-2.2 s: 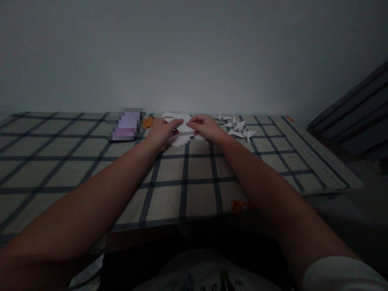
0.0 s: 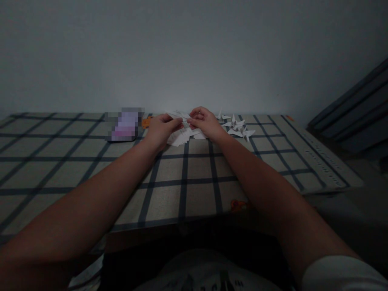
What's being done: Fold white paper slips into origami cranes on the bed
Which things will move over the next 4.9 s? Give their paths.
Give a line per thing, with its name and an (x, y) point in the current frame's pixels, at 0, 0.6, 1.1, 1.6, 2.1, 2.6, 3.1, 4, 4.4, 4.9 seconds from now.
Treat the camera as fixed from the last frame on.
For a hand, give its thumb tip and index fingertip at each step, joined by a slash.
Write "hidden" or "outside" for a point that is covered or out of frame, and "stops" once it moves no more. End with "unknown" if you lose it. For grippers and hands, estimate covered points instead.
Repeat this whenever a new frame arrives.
white paper origami crane: (184, 120) (182, 115) (183, 118) (181, 115) (179, 113) (182, 116) (184, 121) stops
left hand: (183, 119)/(179, 121) (183, 119)/(180, 121) (186, 120)/(185, 122) (184, 118)/(181, 120) (181, 113)/(178, 120) (179, 110)/(177, 121) (186, 117)/(183, 125) (187, 119)/(185, 120) (185, 119)/(183, 121) (184, 117)/(181, 117)
right hand: (187, 120)/(191, 115) (186, 119)/(187, 121) (186, 120)/(189, 125) (186, 120)/(188, 123) (187, 117)/(192, 120) (187, 120)/(191, 123) (187, 120)/(190, 124) (186, 118)/(188, 119) (186, 118)/(188, 120) (188, 121)/(184, 118)

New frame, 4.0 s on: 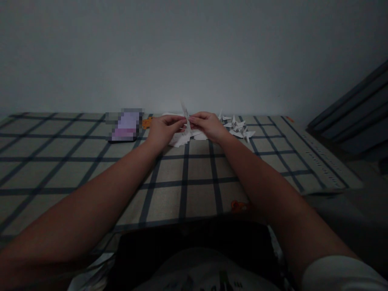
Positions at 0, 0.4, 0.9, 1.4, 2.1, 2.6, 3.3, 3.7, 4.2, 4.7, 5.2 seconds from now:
left hand: (188, 120)/(186, 120) (185, 120)/(183, 122) (184, 118)/(182, 117) (187, 122)/(184, 119) (187, 122)/(183, 123) (187, 124)/(182, 121) (186, 126)/(177, 119) (186, 125)/(175, 118) (185, 123)/(175, 115) (186, 124)/(184, 121) (187, 123)/(182, 120)
right hand: (187, 119)/(189, 120) (187, 119)/(189, 121) (189, 121)/(185, 118) (187, 121)/(186, 118) (186, 122)/(188, 119) (187, 120)/(189, 121) (185, 127)/(192, 129) (185, 126)/(191, 129) (189, 117)/(190, 116) stops

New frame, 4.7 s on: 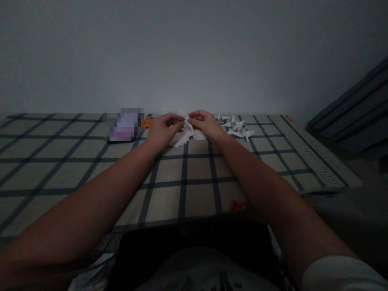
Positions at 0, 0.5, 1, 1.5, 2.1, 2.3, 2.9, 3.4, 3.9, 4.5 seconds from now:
left hand: (185, 124)/(183, 121) (186, 123)/(181, 120) (187, 121)/(182, 120) (186, 121)/(182, 119) (180, 121)/(182, 120) (186, 123)/(184, 119) (187, 122)/(184, 121) (185, 122)/(182, 118) (184, 124)/(175, 112) (183, 125)/(177, 115)
right hand: (187, 120)/(189, 117) (187, 119)/(188, 117) (187, 120)/(192, 115) (185, 121)/(192, 117) (185, 126)/(182, 123) (186, 122)/(184, 121) (187, 121)/(187, 121) (185, 122)/(190, 122) (185, 122)/(189, 115) (185, 122)/(188, 114)

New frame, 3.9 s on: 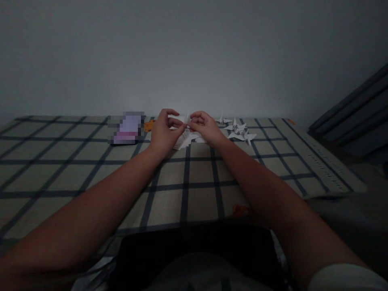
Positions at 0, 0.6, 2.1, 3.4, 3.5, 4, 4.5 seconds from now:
left hand: (187, 128)/(178, 116) (185, 128)/(180, 119) (187, 130)/(186, 133) (189, 130)/(189, 130) (189, 132)/(190, 131) (191, 130)/(189, 132) (188, 121)/(187, 124)
right hand: (188, 125)/(191, 118) (188, 125)/(191, 117) (191, 126)/(193, 123) (191, 127)/(190, 125) (191, 128)/(191, 126) (193, 130)/(194, 129) (190, 123)/(192, 126)

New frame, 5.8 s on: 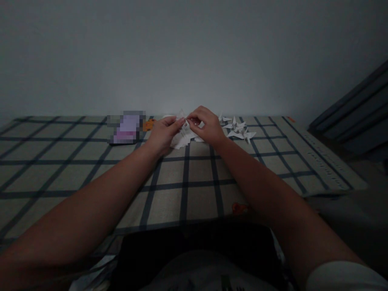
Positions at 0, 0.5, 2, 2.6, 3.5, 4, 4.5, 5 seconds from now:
right hand: (188, 121)/(188, 123) (187, 121)/(188, 124) (192, 117)/(193, 116) (187, 120)/(188, 123) (186, 126)/(188, 123) stops

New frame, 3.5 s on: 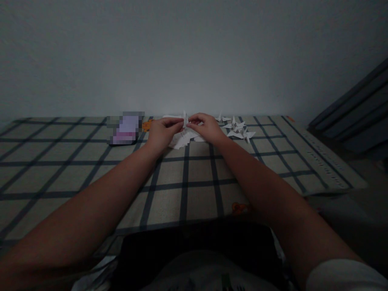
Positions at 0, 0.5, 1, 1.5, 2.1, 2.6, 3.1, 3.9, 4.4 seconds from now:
left hand: (185, 124)/(183, 121) (186, 126)/(185, 123) (184, 124)/(183, 126) (186, 124)/(184, 124) (185, 126)/(182, 125) (183, 128)/(179, 123) (183, 129)/(172, 121) (182, 126)/(173, 118) (185, 128)/(182, 125)
right hand: (186, 126)/(187, 123) (187, 123)/(188, 127) (186, 124)/(188, 127) (187, 124)/(187, 126) (186, 125)/(187, 124) (186, 129)/(187, 122) (186, 126)/(184, 119) (194, 115)/(193, 111) (187, 121)/(189, 124)

